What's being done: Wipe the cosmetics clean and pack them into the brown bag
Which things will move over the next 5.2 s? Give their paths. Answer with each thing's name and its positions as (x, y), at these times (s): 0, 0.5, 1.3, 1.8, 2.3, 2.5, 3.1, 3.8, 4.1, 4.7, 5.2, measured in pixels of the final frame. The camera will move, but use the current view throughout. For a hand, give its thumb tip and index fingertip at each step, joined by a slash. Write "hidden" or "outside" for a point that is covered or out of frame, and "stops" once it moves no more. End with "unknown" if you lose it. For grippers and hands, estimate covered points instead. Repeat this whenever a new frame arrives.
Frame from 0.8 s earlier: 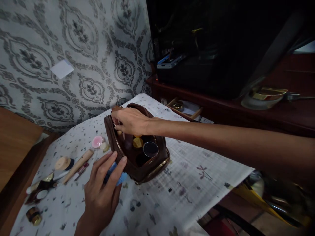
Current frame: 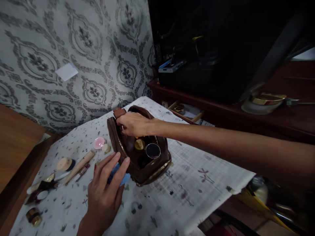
blue cleaning cloth: (120, 175) (118, 175) (114, 175) (75, 185) (71, 186) (73, 182) (76, 183) (66, 188) (66, 187) (67, 184) (64, 193)
white tube with black cap: (62, 176) (62, 176) (62, 176) (62, 176) (62, 176) (62, 176) (62, 176) (62, 176) (62, 176) (66, 174) (57, 181)
left hand: (118, 175)/(129, 159) (115, 176)/(128, 159) (113, 177)/(120, 162) (69, 180)/(76, 172) (67, 183)/(71, 176) (74, 181)/(76, 174) (74, 179)/(78, 176) (56, 189)/(56, 186) (55, 187)/(58, 185) (67, 176)/(63, 173) (56, 183)/(57, 174)
right hand: (124, 131)/(121, 129) (127, 113)/(132, 120) (111, 230)/(118, 228) (100, 213)/(95, 204) (100, 204)/(96, 209) (99, 205)/(94, 211) (109, 188)/(99, 191) (106, 191)/(97, 195) (106, 191)/(97, 195) (106, 191)/(97, 195) (102, 193)/(95, 195)

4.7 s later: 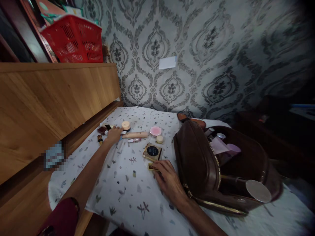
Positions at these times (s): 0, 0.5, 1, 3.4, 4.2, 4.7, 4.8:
blue cleaning cloth: (121, 138) (126, 144) (150, 170) hidden (149, 172) (154, 183) (153, 183)
white tube with black cap: (123, 132) (126, 133) (153, 155) (151, 156) (151, 153) (163, 169) (169, 174)
left hand: (124, 133)/(122, 129) (127, 134)/(128, 129) (154, 153)/(153, 149) unknown
right hand: (156, 171)/(150, 167) (155, 170)/(150, 166) (157, 166)/(154, 165) (152, 170)/(157, 168) (159, 169)/(161, 162) (185, 186)/(176, 175) (192, 190)/(184, 178)

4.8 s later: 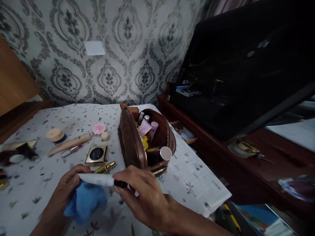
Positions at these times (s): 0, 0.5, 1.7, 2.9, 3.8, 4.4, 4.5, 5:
blue cleaning cloth: (86, 201) (93, 206) (130, 169) (134, 155) stops
white tube with black cap: (101, 180) (109, 184) (189, 155) (219, 149) (216, 151) (208, 152) stops
dark bottle with round silver cap: (165, 154) (165, 154) hidden (155, 129) (160, 125) (159, 125) (159, 125) (163, 126)
left hand: (84, 173)/(87, 174) (91, 173)/(94, 180) (142, 162)/(145, 160) (158, 131)/(154, 132) (163, 129)/(156, 129) (161, 131)/(152, 131) (162, 131)/(152, 131) (165, 129)/(157, 128)
right hand: (116, 190)/(109, 180) (118, 193)/(114, 181) (212, 158)/(216, 150) (240, 150)/(244, 147) (239, 150)/(241, 148) (230, 150)/(228, 149) stops

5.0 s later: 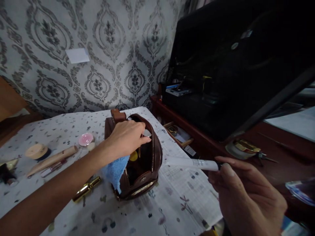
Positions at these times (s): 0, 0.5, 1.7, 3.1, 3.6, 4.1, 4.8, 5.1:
blue cleaning cloth: (115, 170) (117, 172) (106, 155) (112, 141) (114, 142) (110, 145) (104, 151) (105, 150)
white tube with black cap: (194, 163) (193, 165) (195, 154) (205, 162) (208, 163) (210, 166) (198, 157) (193, 155)
wide pale pink tube: (132, 136) (132, 136) (132, 136) (132, 136) (132, 136) (132, 136) (130, 142) (130, 142)
left hand: (148, 137)/(140, 136) (147, 138)/(141, 135) (129, 155)/(130, 162) (131, 161)/(131, 170) (132, 162)/(129, 169) unknown
right hand: (217, 162)/(216, 160) (217, 163)/(216, 161) (221, 153)/(222, 149) (227, 160)/(227, 157) (230, 161)/(229, 158) (235, 165)/(234, 161) (218, 152)/(218, 151) (214, 151)/(214, 148)

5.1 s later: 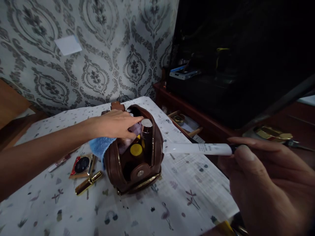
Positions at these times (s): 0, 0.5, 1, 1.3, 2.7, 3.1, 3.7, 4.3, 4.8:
blue cleaning cloth: (101, 146) (102, 147) (103, 149) (104, 149) (90, 136) (89, 135) (90, 146) (91, 158) (91, 158)
white tube with black cap: (201, 149) (185, 143) (148, 139) (144, 140) hidden hidden (121, 131) stops
wide pale pink tube: (130, 135) (131, 135) (131, 137) (132, 136) (117, 137) (116, 137) (116, 139) (116, 142) (116, 143)
left hand: (135, 134)/(136, 125) (131, 126)/(136, 124) (131, 125)/(137, 121) (132, 123)/(136, 120) (110, 129)/(107, 125) (108, 129)/(112, 125) unknown
right hand: (230, 143)/(230, 139) (209, 134)/(208, 130) (155, 135)/(152, 132) (149, 135)/(146, 134) (130, 142)/(124, 138) (126, 147)/(120, 135) (116, 138)/(111, 129) (121, 137)/(114, 127) (117, 136)/(113, 128)

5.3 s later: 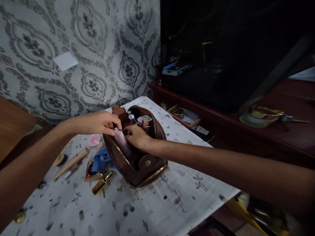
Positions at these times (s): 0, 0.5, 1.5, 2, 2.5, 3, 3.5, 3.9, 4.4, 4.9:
wide pale pink tube: (123, 142) (122, 141) (120, 138) (120, 135) (122, 133) (121, 137) (119, 138) (118, 139) (119, 137) (118, 143)
left hand: (117, 135)/(120, 133) (116, 138)/(118, 137) (111, 135)/(115, 137) (110, 136)/(116, 136) (113, 136)/(115, 137) (113, 139)/(116, 138) (113, 140)/(111, 140) (112, 141)/(112, 142) (116, 136)/(116, 140) (119, 137)/(106, 145)
right hand: (126, 138)/(120, 134) (125, 139)/(121, 132) (127, 145)/(132, 146) unknown

